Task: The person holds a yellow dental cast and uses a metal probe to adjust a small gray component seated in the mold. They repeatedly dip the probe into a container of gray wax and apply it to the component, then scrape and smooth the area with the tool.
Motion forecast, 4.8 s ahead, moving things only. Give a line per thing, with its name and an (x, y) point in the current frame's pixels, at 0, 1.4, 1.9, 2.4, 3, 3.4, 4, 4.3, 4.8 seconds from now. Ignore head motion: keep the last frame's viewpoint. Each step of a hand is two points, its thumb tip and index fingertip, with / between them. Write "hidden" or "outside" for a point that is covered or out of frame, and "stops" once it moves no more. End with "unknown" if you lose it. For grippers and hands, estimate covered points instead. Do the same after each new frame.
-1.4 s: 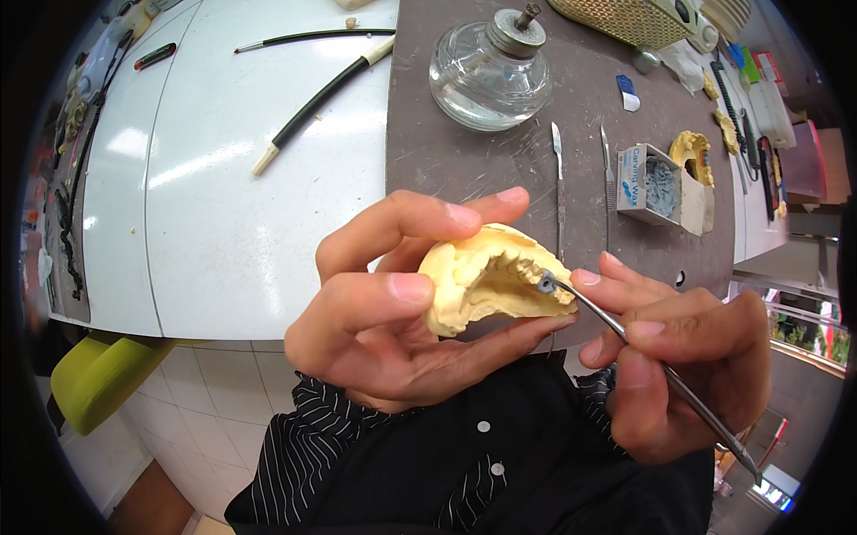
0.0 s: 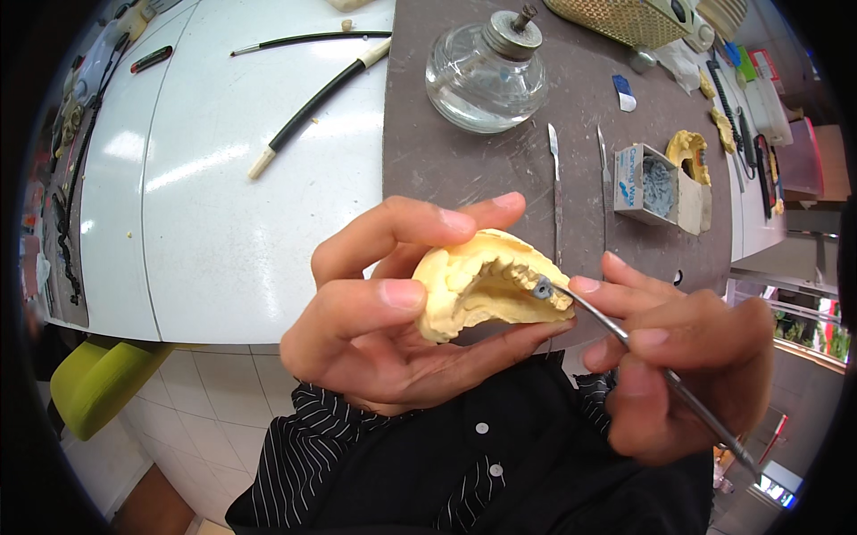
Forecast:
yellow dental cast with gray wax tooth: (491, 282) (479, 253) (479, 242) (480, 243) (477, 243) stops
metal wax probe: (659, 365) (699, 122) (646, 346) (642, 345) (637, 344) (638, 343) (629, 346) (638, 345) (636, 347)
left hand: (555, 331)/(391, 278) (542, 303)/(370, 223) (543, 295)/(391, 214) (533, 295)/(392, 217) (532, 296)/(388, 218) (533, 296)/(388, 218) (530, 298)/(381, 220) (533, 300)/(388, 218) (531, 302)/(380, 220)
right hand: (639, 357)/(663, 324) (632, 65)/(638, 43) (630, 325)/(643, 308) (616, 324)/(628, 306) (612, 332)/(628, 309) (615, 334)/(638, 304) (592, 332)/(624, 307) (612, 329)/(638, 304) (608, 323)/(641, 300)

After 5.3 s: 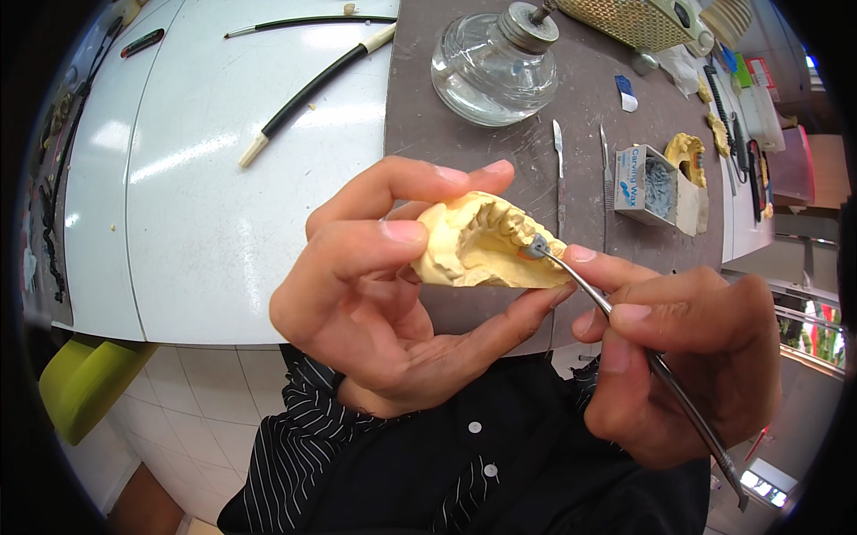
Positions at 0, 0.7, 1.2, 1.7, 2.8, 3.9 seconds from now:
yellow dental cast with gray wax tooth: (487, 243) (488, 242) (487, 241) (489, 241) (475, 261) (478, 260)
metal wax probe: (648, 352) (649, 352) (649, 353) (651, 352) (650, 376) (655, 374)
left hand: (541, 303)/(400, 213) (542, 308)/(405, 217) (554, 296)/(395, 214) (547, 315)/(405, 217) (545, 330)/(362, 221) (547, 327)/(357, 218)
right hand: (618, 338)/(653, 311) (620, 325)/(658, 293) (614, 331)/(648, 307) (622, 332)/(654, 311) (610, 353)/(647, 337) (617, 348)/(651, 334)

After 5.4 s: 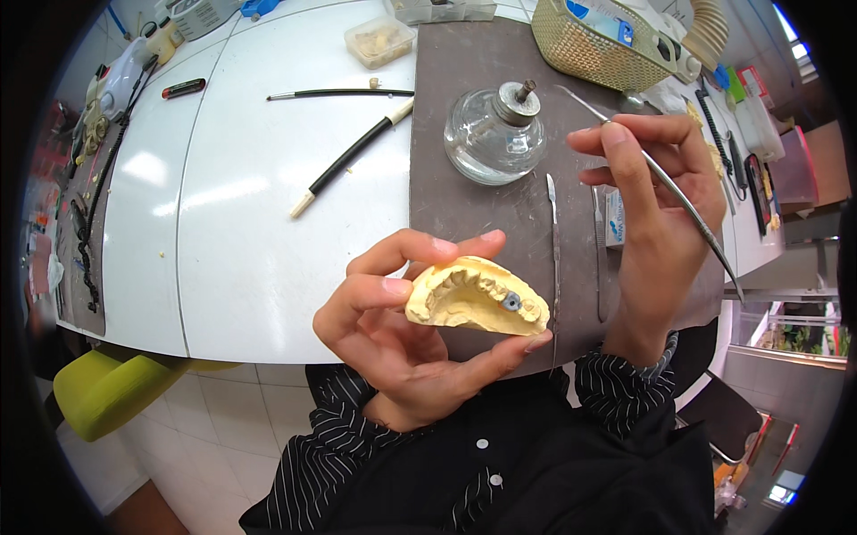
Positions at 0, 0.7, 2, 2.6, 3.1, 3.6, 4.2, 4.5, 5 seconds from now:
yellow dental cast with gray wax tooth: (475, 297) (484, 295) (483, 260) (500, 256) (495, 256) (490, 256) stops
metal wax probe: (666, 179) (648, 163) (620, 332) (630, 310) (617, 318) (621, 311) (615, 315) (614, 315) (621, 309)
left hand: (541, 343)/(396, 272) (546, 345)/(409, 270) (545, 313)/(425, 225) (549, 313)/(448, 213) unknown
right hand: (629, 131)/(629, 125) (601, 112)/(599, 111) (598, 319)/(605, 308) (619, 304)/(613, 284) (604, 309)/(600, 290) (614, 303)/(604, 283) (603, 305)/(600, 289) (604, 305)/(601, 288) (610, 302)/(607, 285)

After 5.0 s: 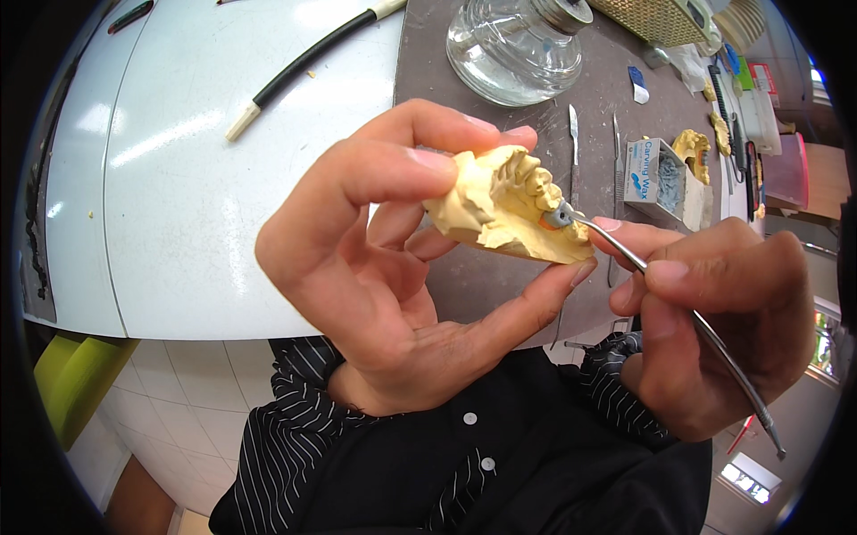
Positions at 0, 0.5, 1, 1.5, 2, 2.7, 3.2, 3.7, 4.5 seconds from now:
yellow dental cast with gray wax tooth: (508, 206) (504, 208) (500, 209) (482, 238) (481, 245) (479, 241) (536, 326) (549, 340) (564, 248)
metal wax probe: (691, 310) (684, 317) (688, 315) (681, 348) (664, 373) (677, 358) (694, 372) (674, 403) (702, 389)
right hand: (673, 295)/(682, 275) (668, 298)/(679, 280) (668, 292)/(678, 278) (662, 332)/(678, 318) (629, 346)/(648, 340) (650, 340)/(674, 327) (665, 356)/(705, 327) (640, 399)/(683, 368) (701, 407)/(709, 355)

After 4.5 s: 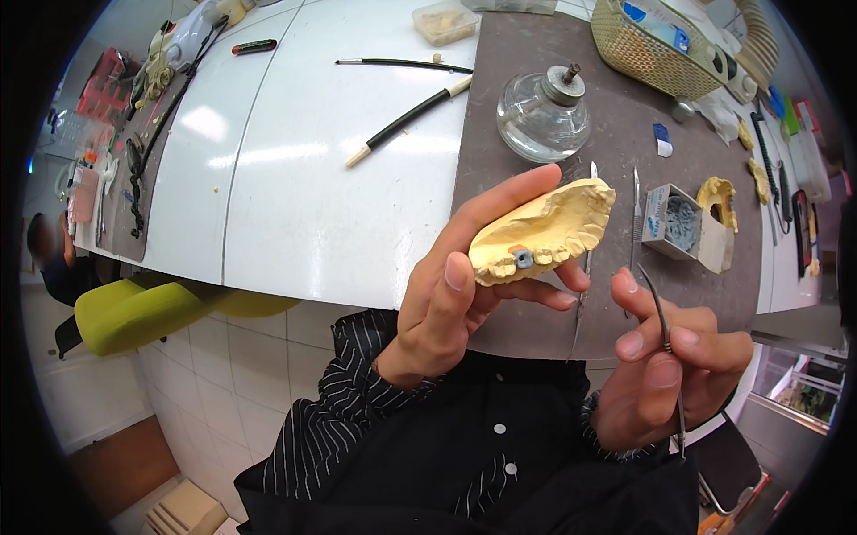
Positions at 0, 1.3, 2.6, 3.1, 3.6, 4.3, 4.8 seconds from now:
yellow dental cast with gray wax tooth: (544, 234) (537, 240) (478, 174) (476, 177) (458, 173) (439, 174) (441, 176)
metal wax probe: (672, 361) (631, 298) (725, 121) (725, 134) (773, 190) (756, 273) (756, 274)
left hand: (444, 247)/(540, 175) (453, 187)/(540, 212) (416, 161)/(509, 146) (413, 163)/(497, 147) (401, 169)/(481, 143) (391, 168)/(457, 144) (392, 170)/(458, 145)
right hand: (670, 376)/(679, 333) (628, 283)/(632, 259) (656, 80)/(658, 69) (647, 84)/(658, 72) (735, 148)/(731, 127) (725, 254)/(722, 259) (724, 257)/(722, 262)

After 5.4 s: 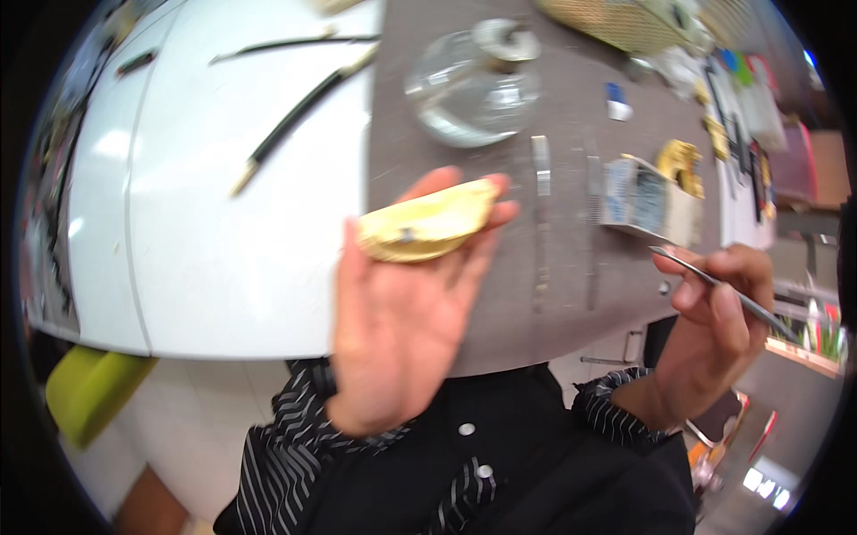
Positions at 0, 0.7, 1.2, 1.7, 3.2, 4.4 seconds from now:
yellow dental cast with gray wax tooth: (426, 222) (435, 226) hidden hidden (445, 220) (449, 218)
metal wax probe: (730, 292) (531, 311) (529, 305) (518, 302) (522, 296) (525, 291)
left hand: (342, 217)/(447, 171) (349, 211)/(470, 172) unknown
right hand: (724, 285)/(712, 252) (493, 291)/(498, 276) (498, 275)/(509, 259) (489, 276)/(504, 259) (497, 277)/(513, 260) (498, 273)/(511, 248)

